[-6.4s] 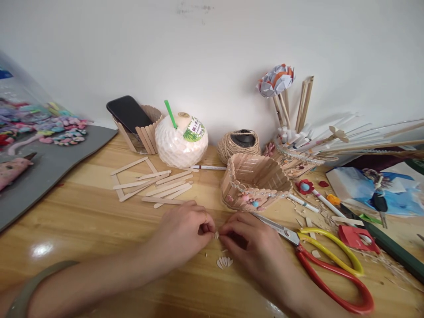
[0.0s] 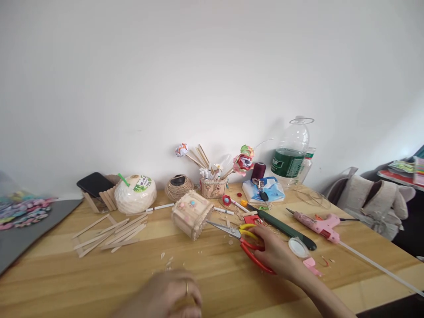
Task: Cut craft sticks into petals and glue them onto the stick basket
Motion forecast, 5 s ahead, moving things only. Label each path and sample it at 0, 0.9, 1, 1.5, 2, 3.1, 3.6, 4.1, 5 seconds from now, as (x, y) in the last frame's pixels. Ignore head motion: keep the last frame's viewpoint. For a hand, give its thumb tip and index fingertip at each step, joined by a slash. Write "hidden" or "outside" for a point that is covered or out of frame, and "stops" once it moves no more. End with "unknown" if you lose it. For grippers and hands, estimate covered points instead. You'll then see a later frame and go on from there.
red and yellow scissors: (244, 238) (255, 224) (249, 222) (251, 215) (253, 219) (252, 221) (251, 221) (252, 219) (264, 202)
craft stick basket with pink and blue decorations: (193, 214) (179, 200) (177, 199) (170, 197) (159, 205) (193, 208) (161, 211) (174, 209) (172, 211)
right hand: (253, 248)/(243, 237) (242, 232)/(250, 224) (236, 230)/(242, 221) (238, 226)/(238, 212) (241, 232)/(239, 218) (240, 235)/(237, 221) (241, 235)/(240, 222) (239, 232)/(238, 218) (257, 207)/(250, 203)

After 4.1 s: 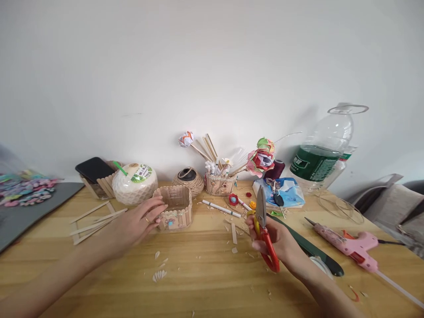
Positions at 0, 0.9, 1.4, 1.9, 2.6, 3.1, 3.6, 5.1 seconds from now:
red and yellow scissors: (264, 232) (283, 214) (283, 215) (282, 214) (277, 216) (277, 215) (275, 216) (266, 217)
pointed wooden petal: hidden hidden hidden (229, 228) (215, 274) hidden hidden (215, 272)
right hand: (247, 247)/(246, 227) (273, 219)/(264, 211) (271, 218)/(264, 215) (271, 218)/(263, 213) (266, 221)/(258, 213) (266, 219)/(259, 213) (264, 220)/(259, 214) (257, 222)/(254, 217)

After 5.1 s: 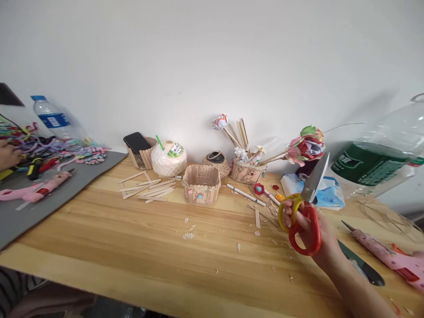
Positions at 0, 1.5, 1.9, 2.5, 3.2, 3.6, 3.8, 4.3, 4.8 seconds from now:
red and yellow scissors: (304, 208) (309, 205) (318, 206) (323, 206) (273, 217) (266, 213) (262, 210) (260, 212) (259, 216)
short craft stick piece: (258, 218) (258, 218) (258, 223) (250, 208) (239, 186) (232, 180) (233, 184) (233, 187) (232, 189)
right hand: (294, 211)/(287, 206) (301, 208)/(294, 205) (308, 208)/(297, 203) (311, 208)/(300, 202) (262, 219)/(255, 220) unknown

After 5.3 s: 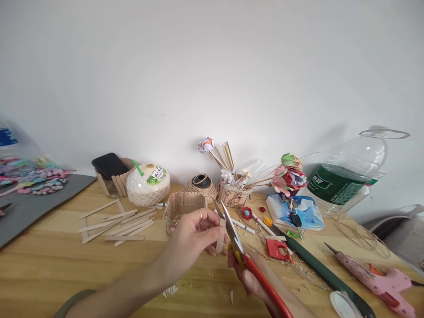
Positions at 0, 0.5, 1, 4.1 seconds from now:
right hand: (241, 271)/(234, 272) (239, 273)/(230, 270) (243, 273)/(236, 277) (247, 274)/(242, 278)

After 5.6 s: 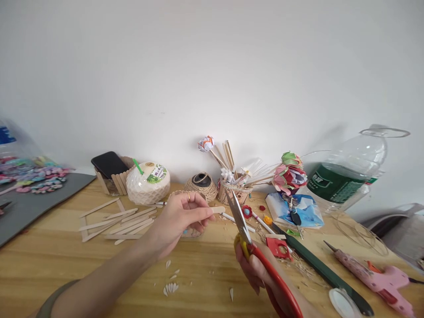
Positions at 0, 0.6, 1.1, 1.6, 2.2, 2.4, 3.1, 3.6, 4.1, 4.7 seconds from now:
short craft stick piece: (218, 210) (224, 219) (224, 219) (224, 220) (225, 221) (226, 222) (225, 224) stops
left hand: (216, 209)/(209, 213) (225, 221)/(219, 224) (224, 223)/(220, 223) (225, 224)/(221, 226) (226, 224)/(224, 226) (225, 225)/(222, 228) (225, 228)/(221, 230) (225, 227)/(221, 231) (227, 234)/(222, 237) (227, 232)/(222, 236)

